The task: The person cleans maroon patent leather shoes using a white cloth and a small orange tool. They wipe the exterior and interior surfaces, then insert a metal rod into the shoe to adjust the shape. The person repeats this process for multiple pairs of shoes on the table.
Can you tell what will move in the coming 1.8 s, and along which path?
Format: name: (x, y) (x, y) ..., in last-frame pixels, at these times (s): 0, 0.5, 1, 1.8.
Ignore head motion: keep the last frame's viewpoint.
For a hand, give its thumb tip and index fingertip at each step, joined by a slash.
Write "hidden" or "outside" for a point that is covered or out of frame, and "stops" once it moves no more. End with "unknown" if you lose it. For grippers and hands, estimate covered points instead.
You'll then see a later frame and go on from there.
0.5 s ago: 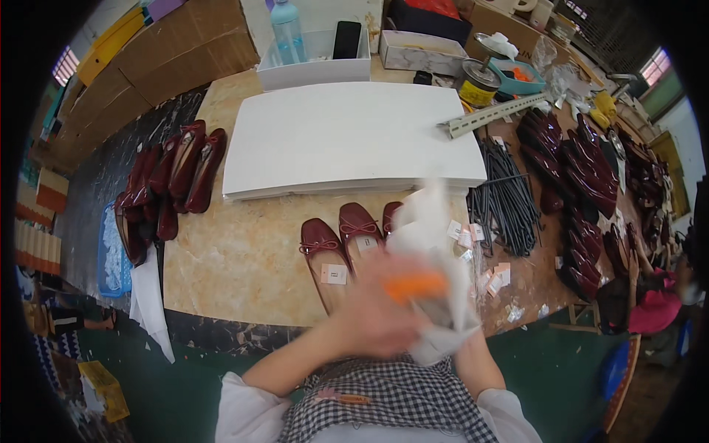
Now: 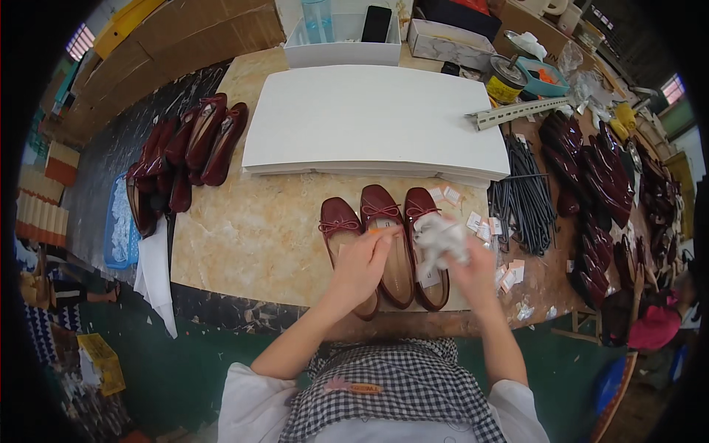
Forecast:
white stuffing paper: (440, 240) (381, 228) stops
white stuffing paper: (374, 116) (374, 116) (374, 116) (420, 289)
small orange tool: (384, 231) (402, 278) (397, 271) (386, 252)
left hand: (396, 247)/(398, 231) (426, 305)/(406, 277) (422, 269)/(396, 254) (399, 276)/(395, 263)
right hand: (437, 255)/(445, 222) (386, 236)/(381, 223) (388, 218)/(392, 190) (408, 260)/(400, 241)

